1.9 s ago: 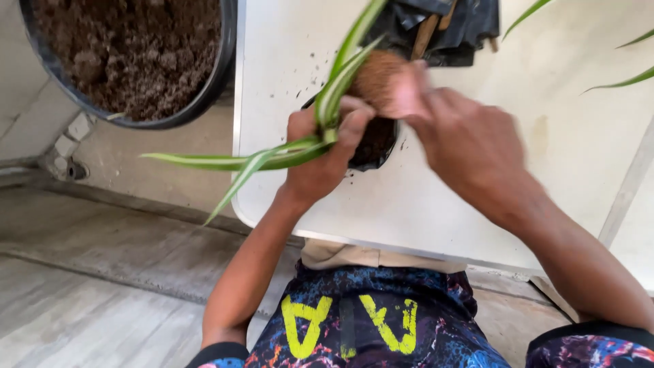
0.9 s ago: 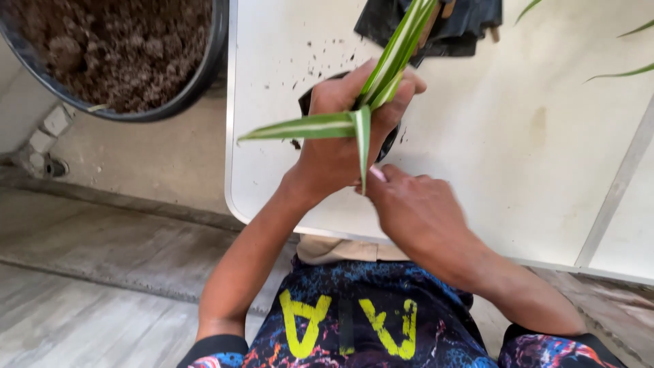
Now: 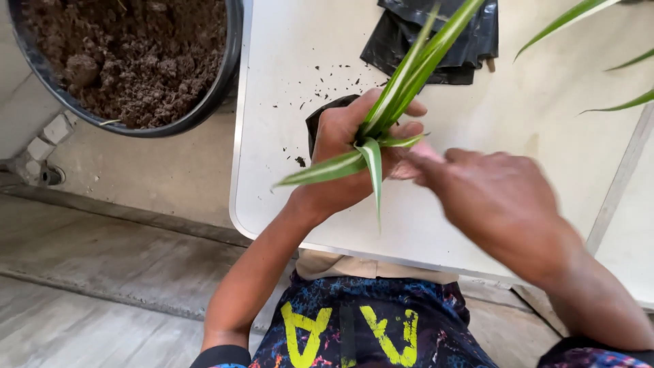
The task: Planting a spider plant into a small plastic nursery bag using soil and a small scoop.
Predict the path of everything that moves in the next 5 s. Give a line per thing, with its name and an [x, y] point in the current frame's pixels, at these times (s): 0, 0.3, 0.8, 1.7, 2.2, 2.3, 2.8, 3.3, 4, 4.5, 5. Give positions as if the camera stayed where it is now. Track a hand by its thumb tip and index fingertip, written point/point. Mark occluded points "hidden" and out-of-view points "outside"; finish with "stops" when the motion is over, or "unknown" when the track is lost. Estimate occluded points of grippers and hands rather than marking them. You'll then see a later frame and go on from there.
small striped spider plant: [369, 139] [343, 147] [342, 132] [356, 128] [376, 108] [379, 102] [381, 84] [402, 75] [408, 84] [412, 90] [436, 95]
small pink scoop: [417, 158] [454, 116] [423, 114] outside [153, 15] outside outside [166, 6] outside [170, 5] [162, 23]
left hand: [416, 130]/[417, 111] [410, 154]/[375, 40] [388, 154]/[374, 116] [363, 158]/[335, 151] [371, 137]/[351, 120] [371, 126]/[360, 114] [362, 98]/[351, 109] [380, 104]/[368, 116] [430, 110]/[444, 115] [391, 111]/[423, 114] [407, 116]/[430, 125]
right hand: [445, 183]/[414, 162] [469, 155]/[455, 125] [442, 147]/[428, 122] outside [194, 3]/outside outside outside outside outside [206, 21]/outside [179, 18]/[182, 38]

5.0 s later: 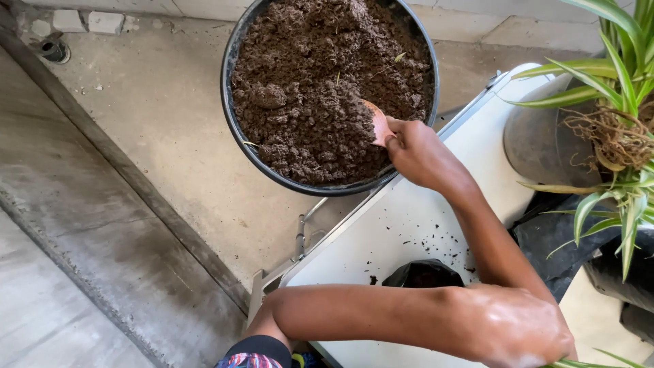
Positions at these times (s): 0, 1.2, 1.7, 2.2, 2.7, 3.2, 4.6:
small striped spider plant: [564, 364] hidden hidden [580, 367] [581, 366] outside [501, 366]
small pink scoop: [375, 125] [388, 87] [381, 117] [375, 118] [384, 106] [417, 125] hidden
left hand: [534, 360]/outside [528, 365]/[525, 364] outside [537, 359]/[533, 367] outside [530, 363]/outside outside
right hand: [394, 137]/[376, 141] [416, 116]/[406, 74] [396, 135]/[391, 111] [389, 127]/[383, 113] [392, 114]/[398, 90] [432, 135]/[430, 108] outside/[494, 327]

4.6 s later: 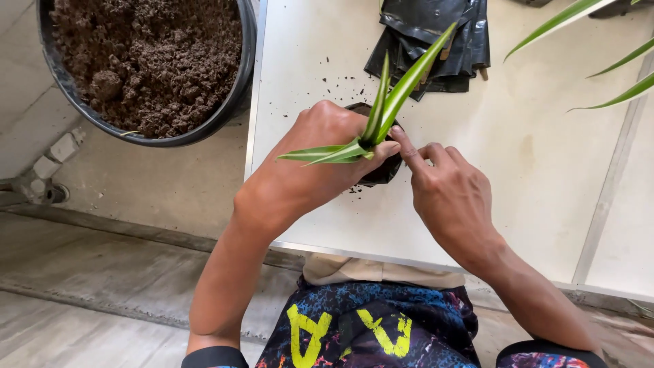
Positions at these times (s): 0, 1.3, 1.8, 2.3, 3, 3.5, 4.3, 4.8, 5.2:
small striped spider plant: [365, 147] [354, 143] [369, 131] [354, 130] [359, 129] [365, 106] [368, 103] [361, 113] [358, 122]
small pink scoop: hidden [373, 116] [375, 105] [400, 97] [401, 149] [421, 138] [409, 147] [391, 134] [387, 101]
left hand: [393, 142]/[371, 157] [396, 133]/[384, 141] [411, 116]/[408, 116] [394, 115]/[350, 138] [403, 110]/[383, 117] [397, 88]/[356, 118] [403, 87]/[359, 117] [401, 96]/[364, 130] [400, 106]/[383, 117]
right hand: [429, 166]/[395, 126] [405, 144]/[374, 111] [392, 126]/[391, 124] [404, 120]/[404, 78] [405, 164]/[413, 127] [426, 173]/[426, 140] [435, 165]/[398, 139] [412, 149]/[377, 124] [387, 132]/[386, 115]

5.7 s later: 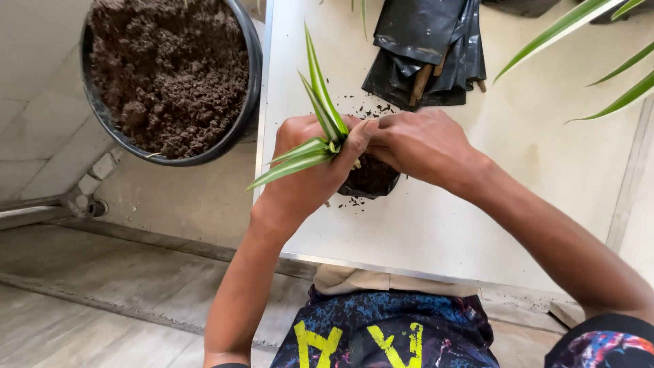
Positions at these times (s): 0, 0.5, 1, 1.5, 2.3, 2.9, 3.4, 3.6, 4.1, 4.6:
small striped spider plant: [336, 146] [345, 158] [350, 148] [345, 133] [364, 129] [365, 127] [360, 134] [356, 142] [344, 147] [345, 151]
small pink scoop: [395, 118] [411, 123] [394, 189] [359, 181] [378, 186] [394, 182] [397, 155] [397, 158] [428, 114] [421, 137]
left hand: [371, 124]/[350, 151] [370, 165]/[370, 143] [368, 149]/[367, 144] [375, 131]/[352, 147] [391, 129]/[364, 132] [388, 129]/[363, 128] [374, 140]/[366, 127] [378, 140]/[364, 138] [386, 144]/[357, 101] [375, 156]/[337, 114]
right hand: [365, 145]/[386, 146] [422, 152]/[413, 138] [411, 217]/[398, 192] [357, 195]/[344, 173] [369, 198]/[386, 200] [406, 191]/[401, 181] [431, 165]/[399, 145] [441, 162]/[398, 139] [439, 146]/[429, 122] [432, 163]/[422, 142]

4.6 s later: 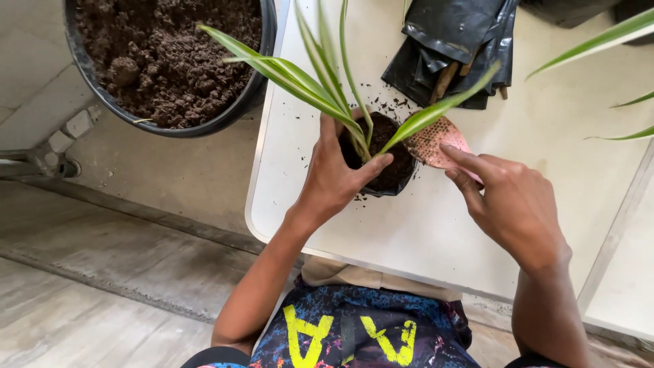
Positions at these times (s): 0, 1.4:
left hand: [394, 158]/[358, 108] [387, 148]/[392, 154]
right hand: [448, 172]/[439, 148] [450, 183]/[449, 133]

